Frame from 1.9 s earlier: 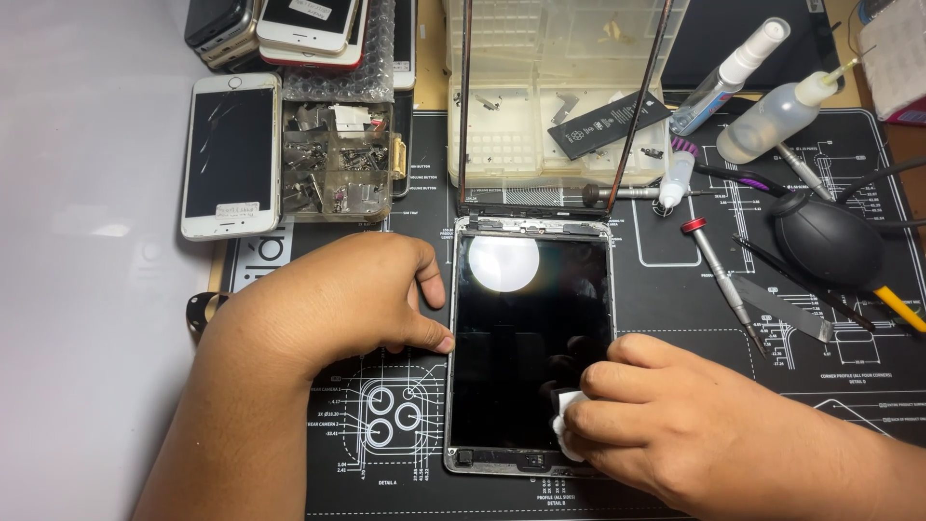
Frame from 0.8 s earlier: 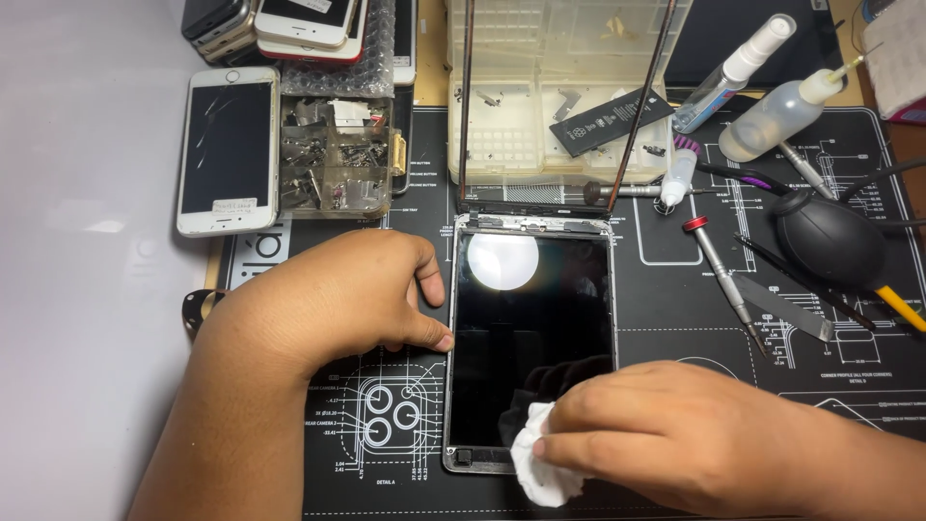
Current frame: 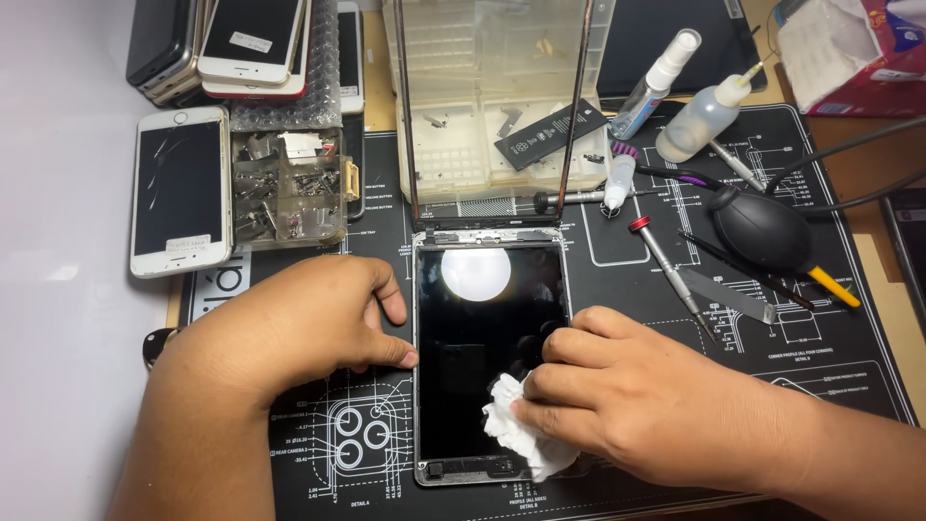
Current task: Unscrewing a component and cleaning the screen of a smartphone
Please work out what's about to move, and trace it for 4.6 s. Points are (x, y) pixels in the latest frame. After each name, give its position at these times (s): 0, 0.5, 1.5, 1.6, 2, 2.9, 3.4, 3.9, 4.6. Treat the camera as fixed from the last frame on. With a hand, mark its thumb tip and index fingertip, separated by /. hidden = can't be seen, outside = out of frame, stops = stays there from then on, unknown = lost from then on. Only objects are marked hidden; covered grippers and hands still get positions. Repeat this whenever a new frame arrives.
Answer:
crumpled white tissue: (522, 427) (518, 395) (513, 425) (513, 420) (534, 302) (553, 286) (556, 282) (564, 302) (554, 275)
right hand: (540, 420)/(515, 405) (539, 409)/(536, 397) (538, 462)/(525, 437) (541, 449)/(524, 429) (549, 321)/(534, 299) (576, 314)/(550, 284) (586, 316)/(545, 295) (619, 346)/(551, 306) (602, 315)/(548, 276)

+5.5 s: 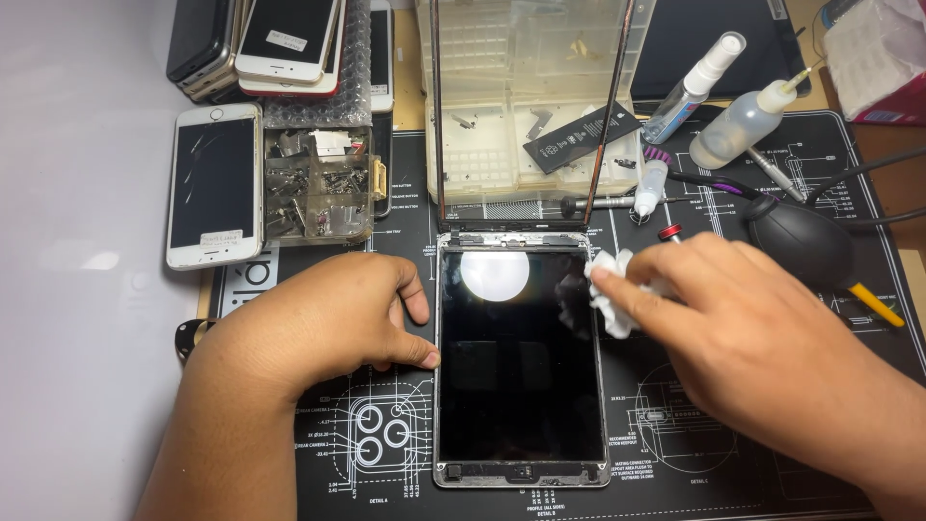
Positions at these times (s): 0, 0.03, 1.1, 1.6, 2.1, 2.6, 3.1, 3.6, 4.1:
crumpled white tissue: (611, 292) (611, 288) (602, 443) (587, 407) (607, 455) (574, 407) (552, 401) (557, 387) (490, 311)
right hand: (678, 316)/(598, 278) (688, 307)/(605, 270) (629, 473)/(584, 435) (633, 446)/(567, 396) (626, 478)/(569, 443) (615, 457)/(555, 414) (583, 424)/(532, 401) (604, 399)/(536, 385) (520, 322)/(481, 302)

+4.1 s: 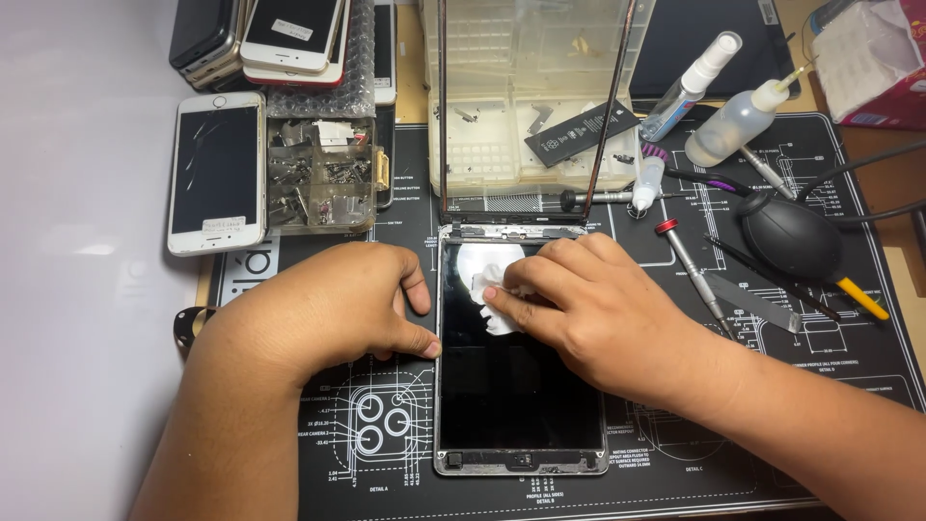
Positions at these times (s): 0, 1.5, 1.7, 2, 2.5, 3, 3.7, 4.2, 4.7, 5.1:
crumpled white tissue: (495, 300) (481, 302) (474, 332) (468, 372) (458, 330) (461, 370) (455, 361) (457, 427) (459, 377) (456, 401)
left hand: (436, 360)/(422, 322) (437, 361)/(421, 320) (437, 361)/(421, 321) (435, 362)/(421, 321) (433, 360)/(420, 319) (428, 365)/(420, 321) (417, 354)/(422, 319) (425, 360)/(418, 321) stops
right hand: (524, 311)/(486, 290) (500, 314)/(464, 288) (498, 347)/(456, 322) (496, 389)/(450, 358) (482, 341)/(444, 308) (470, 394)/(457, 352) (480, 371)/(437, 341) (482, 462)/(464, 425) (470, 396)/(448, 368) (489, 402)/(439, 378)

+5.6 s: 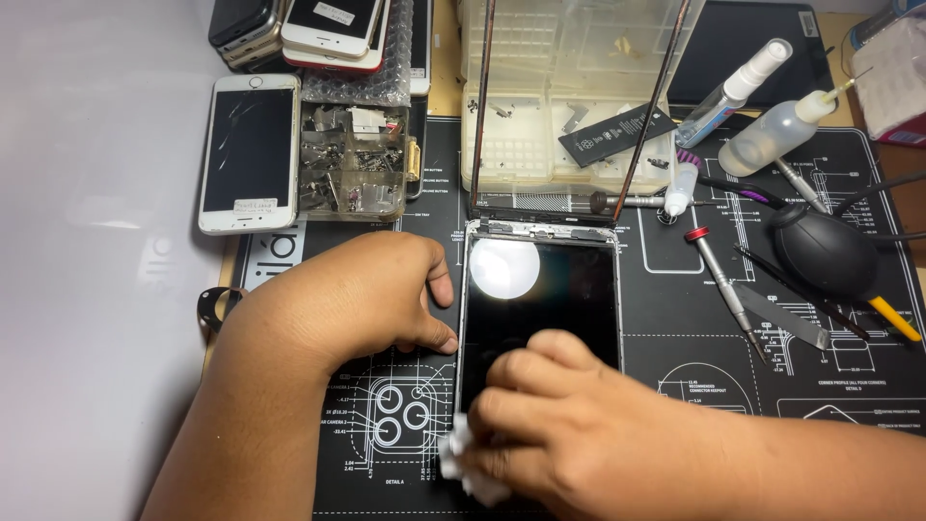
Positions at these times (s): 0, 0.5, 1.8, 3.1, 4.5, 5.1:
crumpled white tissue: (464, 457) (462, 416) (493, 413) (486, 361) (525, 294) (492, 293)
right hand: (484, 482)/(461, 456) (492, 454)/(469, 436) (525, 462)/(521, 442) (492, 382)/(487, 357) (535, 291)/(504, 263) (494, 316)/(492, 285)

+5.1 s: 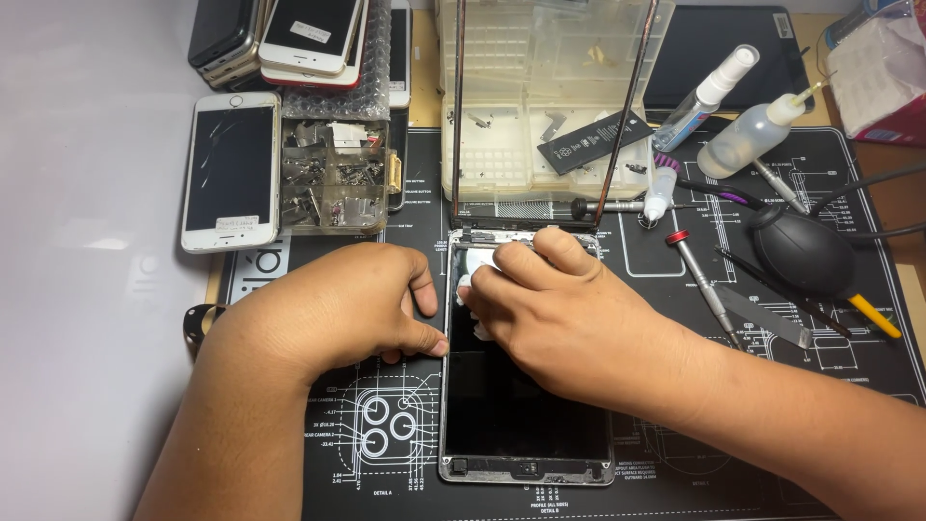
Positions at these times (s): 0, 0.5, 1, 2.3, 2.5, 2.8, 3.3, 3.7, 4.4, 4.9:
crumpled white tissue: (476, 300) (492, 287) (557, 310) (617, 293) (647, 255) (622, 282) (655, 288) stops
left hand: (440, 356)/(427, 327) (442, 356)/(427, 327) (443, 356)/(428, 328) (445, 356)/(430, 328) (444, 354)/(430, 328) (432, 338)/(432, 324) (462, 244)/(458, 245) (463, 236)/(456, 235) stops
right hand: (479, 323)/(477, 291) (506, 285)/(501, 262) (576, 315)/(578, 300) (649, 288)/(641, 287) (682, 263)/(660, 245) (648, 296)/(639, 277) (739, 234)/(714, 235) (751, 130)/(790, 30) (684, 219)/(677, 185) (673, 223)/(682, 209)

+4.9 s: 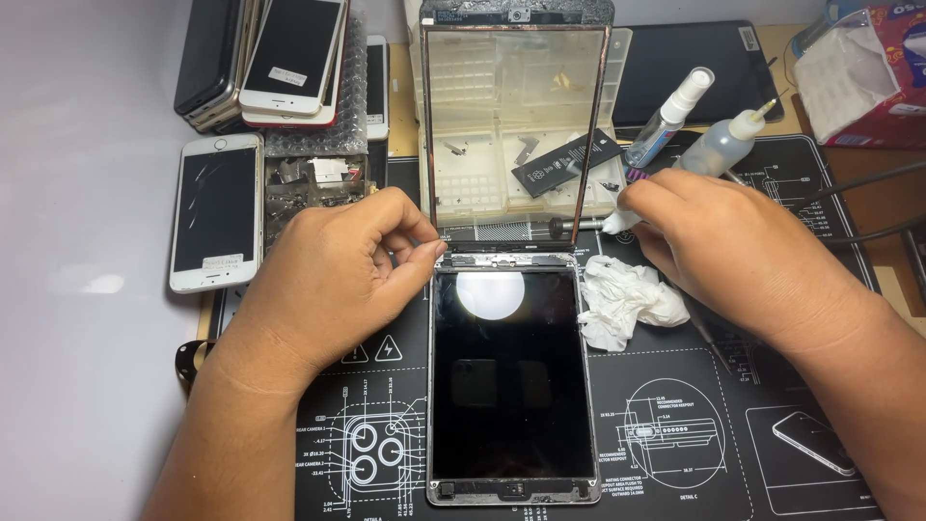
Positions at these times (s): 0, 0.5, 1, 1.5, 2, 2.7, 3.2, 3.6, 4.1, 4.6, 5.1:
small white glue bottle: (621, 220) (646, 198) (649, 194) (651, 194) (651, 194) (651, 194) (651, 194) (651, 194) (651, 194) hidden hidden
spray bottle with white nozzle: (666, 122) (666, 122) (666, 122) (666, 122) (684, 93) (543, 320) (552, 336) (554, 333) (597, 287) (616, 187) (600, 177)
clear plastic spray cap: (694, 84) (694, 84) (694, 84) (694, 84) (717, 62) (505, 321) (508, 315) (477, 287) (436, 250) (425, 234) (417, 231)
left hand: (430, 254)/(421, 255) (431, 254)/(421, 257) (433, 256)/(422, 259) (428, 250)/(417, 253) (430, 250)/(418, 251) (547, 350)/(493, 303) (527, 311)/(468, 319) (521, 307)/(467, 324) (420, 230)/(388, 282) (405, 204)/(366, 265) (394, 198)/(355, 264)
right hand: (644, 234)/(651, 220) (644, 221)/(660, 196) (661, 211)/(667, 146) (682, 108)/(711, 39) (684, 94)/(724, 22) (529, 350)/(553, 292) (525, 342)/(521, 320) (521, 340)/(510, 318) (571, 294)/(568, 262) (590, 181)/(597, 128) (582, 164)/(580, 120)

